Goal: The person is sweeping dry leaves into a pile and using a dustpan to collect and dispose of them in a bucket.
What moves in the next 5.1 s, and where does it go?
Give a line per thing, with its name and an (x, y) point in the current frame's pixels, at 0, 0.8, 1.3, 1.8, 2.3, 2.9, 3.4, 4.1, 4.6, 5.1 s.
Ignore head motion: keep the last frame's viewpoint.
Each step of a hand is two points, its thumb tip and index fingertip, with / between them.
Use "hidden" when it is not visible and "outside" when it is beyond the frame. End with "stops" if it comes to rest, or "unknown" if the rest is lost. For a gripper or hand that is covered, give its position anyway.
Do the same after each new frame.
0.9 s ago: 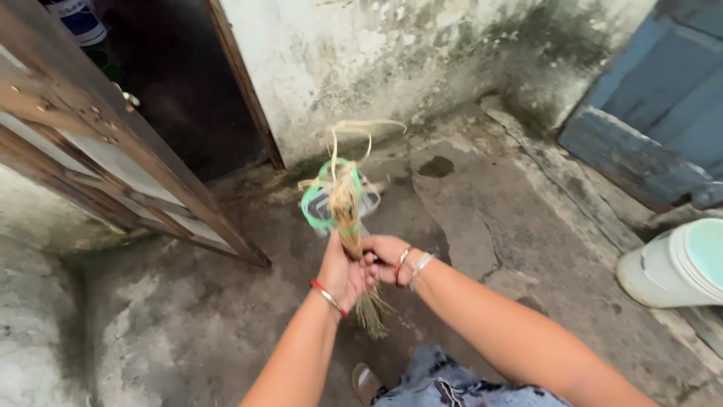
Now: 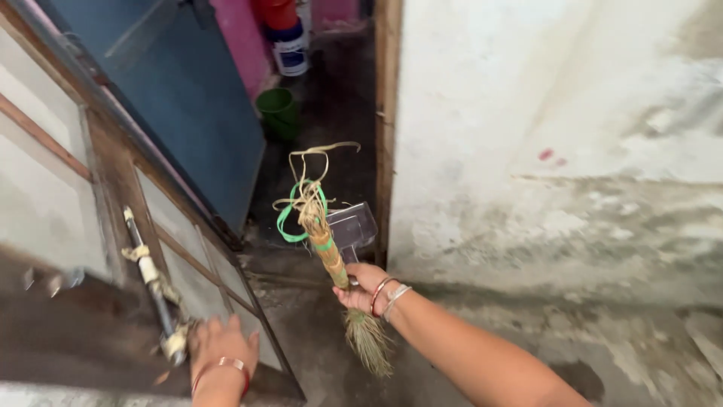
straw hand broom: (333, 262) (279, 142) (278, 99) (322, 66) (356, 61) (355, 113) (337, 110) (356, 122) (364, 113) (360, 114)
pale pink plastic dustpan: (351, 230) (282, 118) (279, 67) (332, 53) (379, 39) (388, 90) (366, 95) (386, 106) (387, 93) (382, 88)
green bucket with dry leaves: (278, 113) (278, 113) (278, 113) (278, 113) (278, 113) (274, 117) (275, 133) (317, 94) (330, 89) (307, 88)
right hand: (343, 267)/(336, 274) (279, 143)/(274, 147) (278, 91)/(274, 94) (318, 69)/(317, 72) (352, 57)/(356, 59) (358, 111)/(363, 109) (338, 108)/(341, 111) (345, 123)/(347, 125) (366, 109)/(366, 110) (363, 108)/(360, 109)

